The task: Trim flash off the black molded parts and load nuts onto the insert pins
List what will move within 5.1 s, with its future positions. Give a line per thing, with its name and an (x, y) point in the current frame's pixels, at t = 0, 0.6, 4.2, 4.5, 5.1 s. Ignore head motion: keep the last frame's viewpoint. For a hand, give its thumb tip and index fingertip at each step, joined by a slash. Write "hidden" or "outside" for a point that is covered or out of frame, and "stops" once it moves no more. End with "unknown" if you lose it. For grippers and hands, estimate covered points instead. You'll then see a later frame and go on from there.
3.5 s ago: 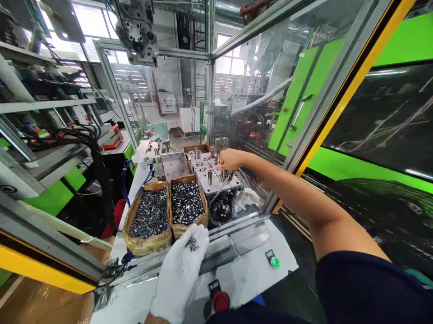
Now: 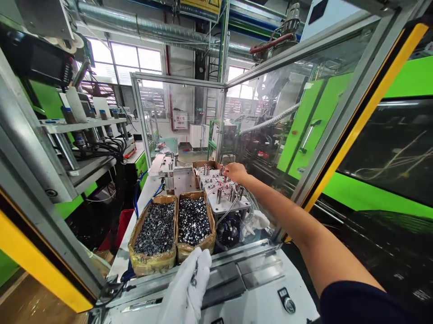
handful of small metal nuts: (194, 280) (190, 244) hidden hidden hidden
left hand: (183, 250)/(192, 244) (172, 231)/(188, 220) (191, 318)/(189, 304) (186, 315)/(187, 303) (170, 232)/(180, 226)
right hand: (224, 174)/(227, 174) (199, 205)/(196, 207) (184, 241)/(180, 228) (185, 244)/(181, 237) (186, 219)/(180, 218)

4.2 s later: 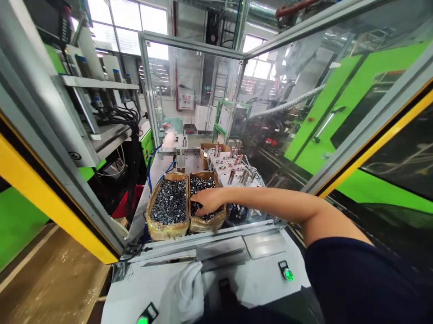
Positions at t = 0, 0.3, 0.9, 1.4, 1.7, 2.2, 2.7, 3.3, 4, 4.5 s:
handful of small dark metal nuts: hidden hidden (199, 188) (207, 206) (204, 204) (207, 206) (204, 206) (205, 204) stops
left hand: (202, 277)/(201, 267) (198, 275)/(199, 266) (186, 207)/(195, 202) (202, 201)/(205, 194) (202, 196)/(203, 192) (206, 194)/(205, 189) (201, 185)/(207, 192) (202, 178)/(206, 192) (206, 189)/(204, 186) (210, 190)/(209, 186)
right hand: (197, 215)/(191, 204) (197, 218)/(192, 212) (200, 196)/(194, 195) (215, 174)/(209, 177) (226, 155)/(223, 157) (226, 160)/(221, 161) (223, 157)/(222, 157) (208, 192)/(207, 194) (228, 156)/(225, 158) (228, 157)/(225, 159)

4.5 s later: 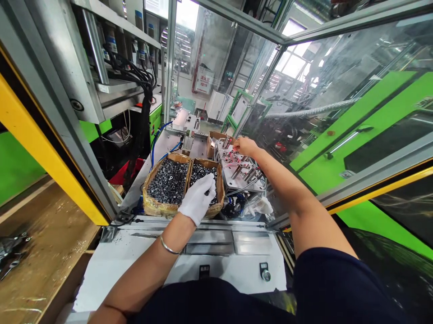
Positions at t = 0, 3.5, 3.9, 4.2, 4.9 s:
left hand: (212, 179)/(212, 175) (207, 168)/(210, 180) unknown
right hand: (237, 150)/(233, 151) (208, 182)/(209, 180) (249, 163)/(244, 163) stops

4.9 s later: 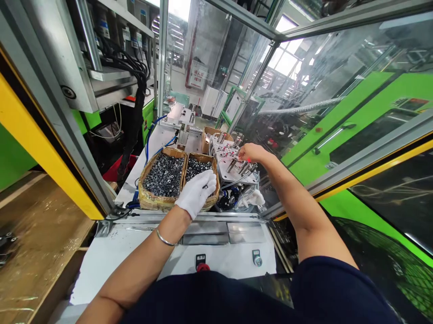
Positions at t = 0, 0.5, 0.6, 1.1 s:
right hand: (241, 158)/(239, 156) (209, 177)/(210, 179) (218, 170)/(217, 171) (240, 164)/(242, 166)

